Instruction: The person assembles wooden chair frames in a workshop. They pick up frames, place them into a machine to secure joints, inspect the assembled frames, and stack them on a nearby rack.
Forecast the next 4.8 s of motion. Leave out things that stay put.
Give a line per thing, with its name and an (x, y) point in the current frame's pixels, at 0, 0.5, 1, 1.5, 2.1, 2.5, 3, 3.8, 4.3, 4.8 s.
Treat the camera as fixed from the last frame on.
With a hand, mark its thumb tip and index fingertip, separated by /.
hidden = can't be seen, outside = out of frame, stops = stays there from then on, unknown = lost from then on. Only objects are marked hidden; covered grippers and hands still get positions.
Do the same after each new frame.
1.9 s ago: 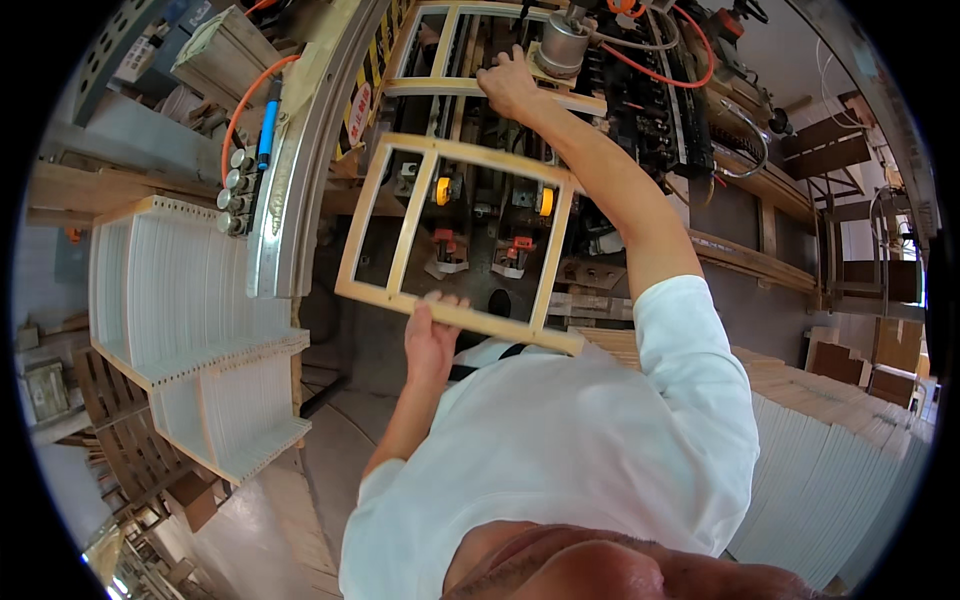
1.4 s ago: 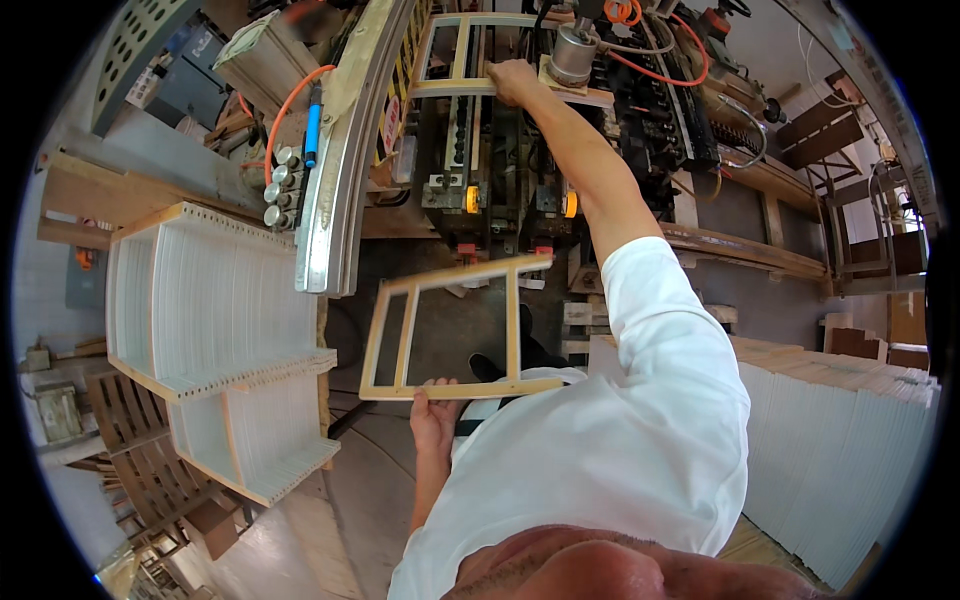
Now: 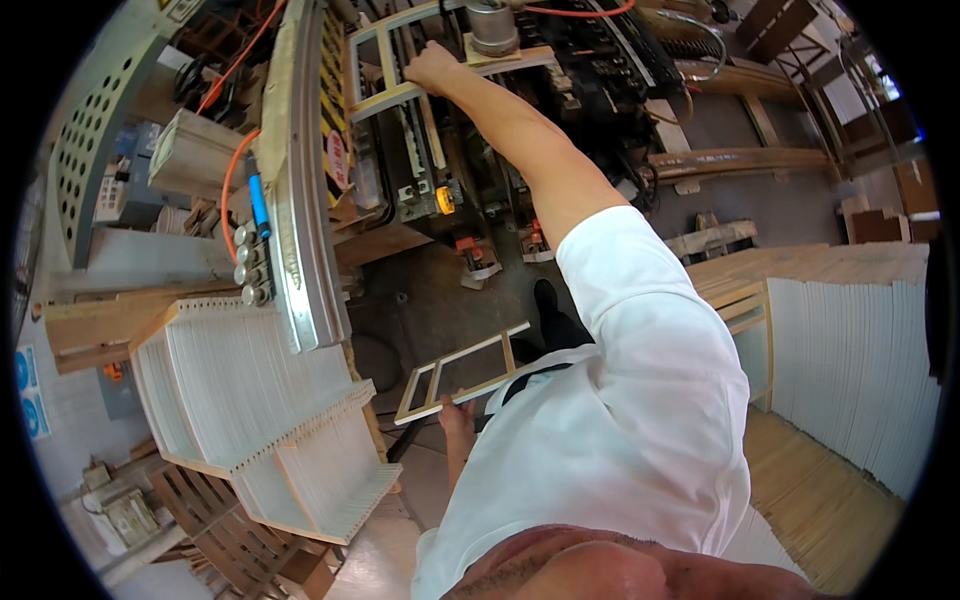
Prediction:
wooden chair frame with white edges: (461, 374) (471, 373) (456, 365) (468, 360) (480, 350) (476, 353) (452, 437) (340, 583) outside outside
wooden chair frame with white edges: (432, 49) (434, 49) (458, 42) (449, 48) (424, 49) (428, 50) (419, 49) (376, 230) stops
left hand: (442, 391)/(449, 389) (449, 387)/(463, 389) (450, 378)/(444, 384) (447, 374)/(459, 378) (458, 368)/(468, 366) (457, 380)/(464, 375) (479, 464)/(483, 452) outside (312, 587)/(313, 577) (301, 573)/(310, 571)
right hand: (431, 76)/(427, 76) (422, 83)/(419, 79) (425, 83)/(422, 78) (422, 91)/(417, 89) (442, 78)/(433, 79) (439, 74)/(433, 75) (439, 79)/(427, 57) (438, 309)/(422, 293) (529, 343)/(529, 333) (540, 316)/(547, 307)

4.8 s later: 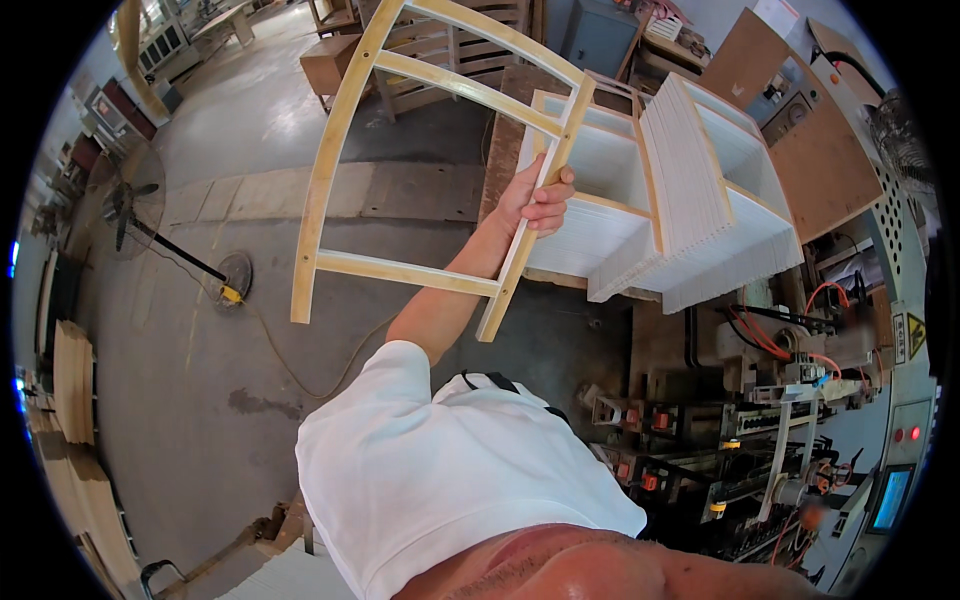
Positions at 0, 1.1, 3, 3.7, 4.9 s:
wooden chair frame with white edges: (435, 168) (562, 231) (580, 184) (623, 224) (636, 211)
left hand: (544, 151)/(565, 178) (628, 159)/(647, 185) (549, 123)/(531, 120) (605, 208)/(620, 194) (662, 522)/(671, 518)
right hand: (588, 464)/(593, 471) (581, 473)/(579, 479) (540, 463)/(535, 466) (526, 473)/(523, 478) unknown

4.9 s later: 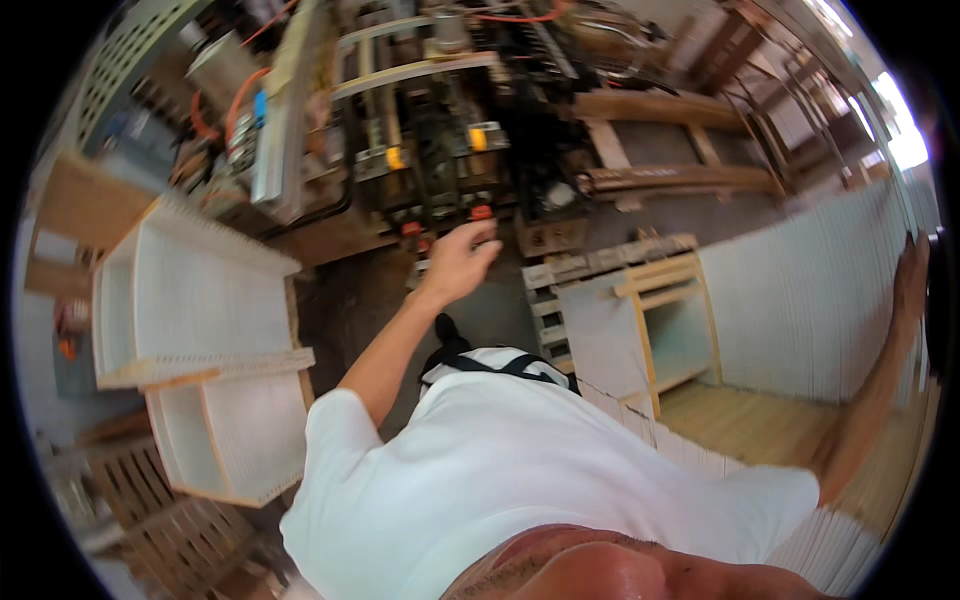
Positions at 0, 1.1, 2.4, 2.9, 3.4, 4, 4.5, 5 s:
wooden chair frame with white edges: (408, 52) (408, 52) (408, 52) (392, 64) (411, 154) (405, 297) (407, 305) (416, 302)
wooden chair frame with white edges: (912, 255) (412, 113) (397, 47) (391, 48) stops
left hand: (499, 247)/(494, 228) (359, 156)/(375, 147) (389, 100)/(409, 105) (378, 95)/(400, 92) (409, 211)/(429, 203) (395, 333)/(403, 331) (393, 323)/(398, 323) (395, 320)/(403, 323)
right hand: (913, 244)/(920, 232) (442, 163)/(440, 143) (411, 73)/(402, 72) (411, 79)/(402, 73) stops

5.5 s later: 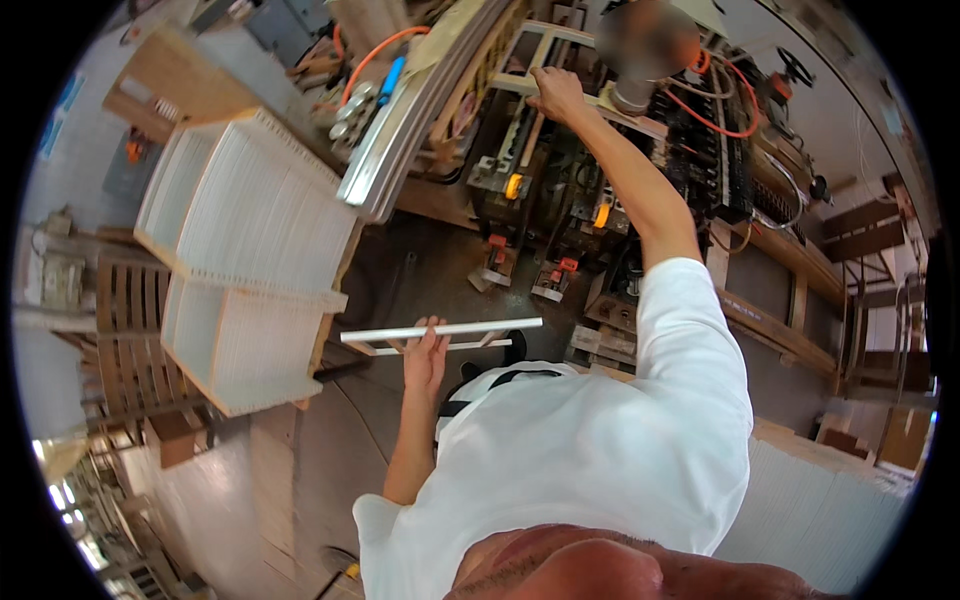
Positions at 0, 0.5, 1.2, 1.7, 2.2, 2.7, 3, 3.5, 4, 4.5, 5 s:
wooden chair frame with white edges: (438, 337) (318, 390) (297, 442) (297, 422) (293, 422) (300, 420) (305, 421) (249, 452) (237, 448) (243, 432) (171, 435)
left hand: (429, 330)/(428, 318) (381, 363)/(360, 346) (270, 479)/(263, 454) (263, 462)/(260, 434) (250, 448)/(258, 422) (246, 438)/(259, 418) (253, 455)/(267, 431) (224, 494)/(227, 463) (219, 499)/(219, 467) (217, 481)/(215, 449) (222, 465)/(216, 443)
right hand: (536, 100)/(541, 83) (435, 360)/(442, 358) (392, 381)/(395, 395) (408, 368)/(408, 383) (402, 367)/(396, 384) (407, 364)/(399, 381) (426, 366)/(416, 386) (379, 374)/(366, 401) (367, 358)/(357, 385) (369, 344)/(358, 370) (261, 211)/(254, 228)

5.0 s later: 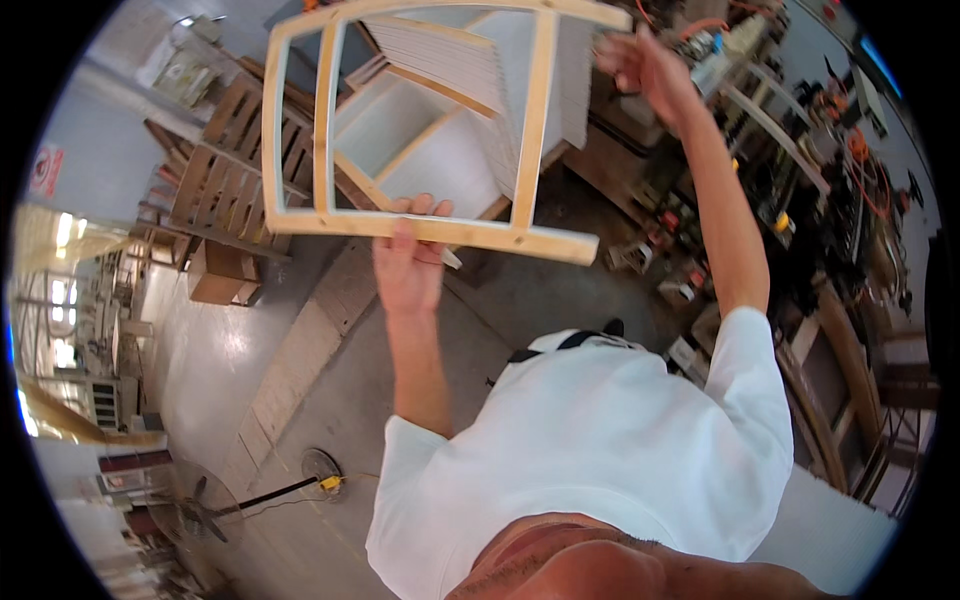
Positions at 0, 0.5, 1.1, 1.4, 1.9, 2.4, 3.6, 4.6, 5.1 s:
wooden chair frame with white edges: (420, 120) (434, 161) (503, 205) (505, 204) (512, 204) (518, 206) (525, 198) (555, 216) (514, 98)
left hand: (404, 225)/(408, 202) (473, 209)/(469, 189) (390, 272)/(427, 238) (406, 266)/(433, 233) (391, 251)/(424, 218) (390, 237)/(431, 205) (404, 226)/(454, 201) (445, 250)/(421, 203) (439, 213)/(464, 222)
right hand: (637, 44)/(601, 54) (523, 143)/(504, 136) (594, 104)/(568, 106) (606, 108)/(571, 112) (605, 128)/(574, 133) (605, 126)/(573, 129) (626, 127)/(594, 125) (539, 210)/(539, 191) (688, 109)/(677, 101)

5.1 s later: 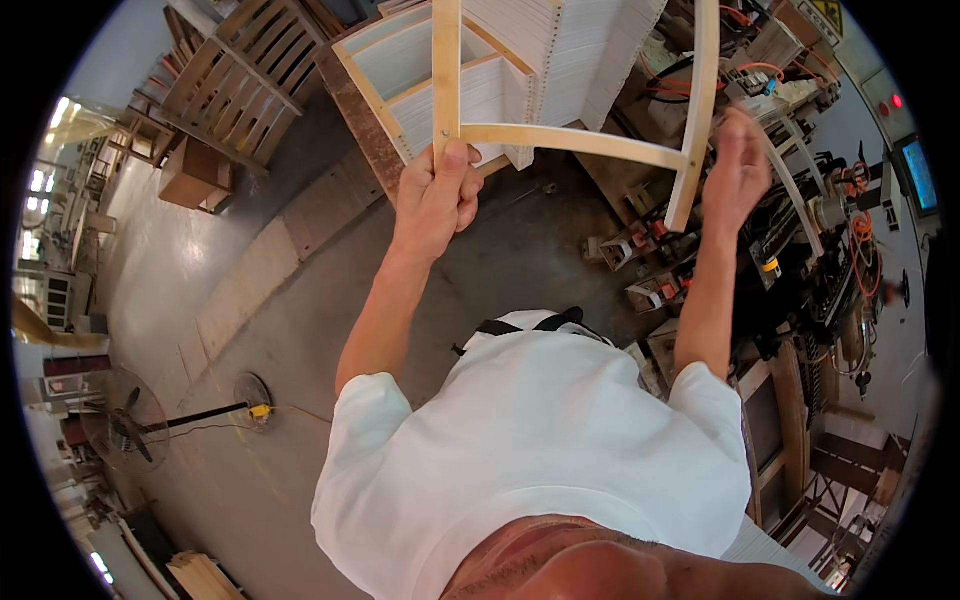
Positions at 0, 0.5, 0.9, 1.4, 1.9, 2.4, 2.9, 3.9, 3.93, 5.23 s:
wooden chair frame with white edges: (573, 52) (639, 80) (658, 71) (655, 66) (644, 88) (642, 79) (463, 76) (424, 80) (427, 78) (548, 109)
left hand: (458, 140)/(477, 159) (517, 152)/(525, 155) (521, 160)/(530, 161) (523, 168)/(530, 168) (533, 177)/(539, 172) (512, 178)/(515, 163) (457, 124)/(436, 107) (445, 85)/(430, 65) (450, 86)/(438, 66) (710, 316)/(720, 303)
right hand: (736, 125)/(726, 114) (695, 166)/(675, 159) (698, 174)/(677, 176) (697, 175)/(678, 177) (692, 177)/(674, 169) (691, 178)/(677, 163) (508, 233)/(490, 175) (583, 337)/(591, 333) (584, 333)/(591, 328) unknown

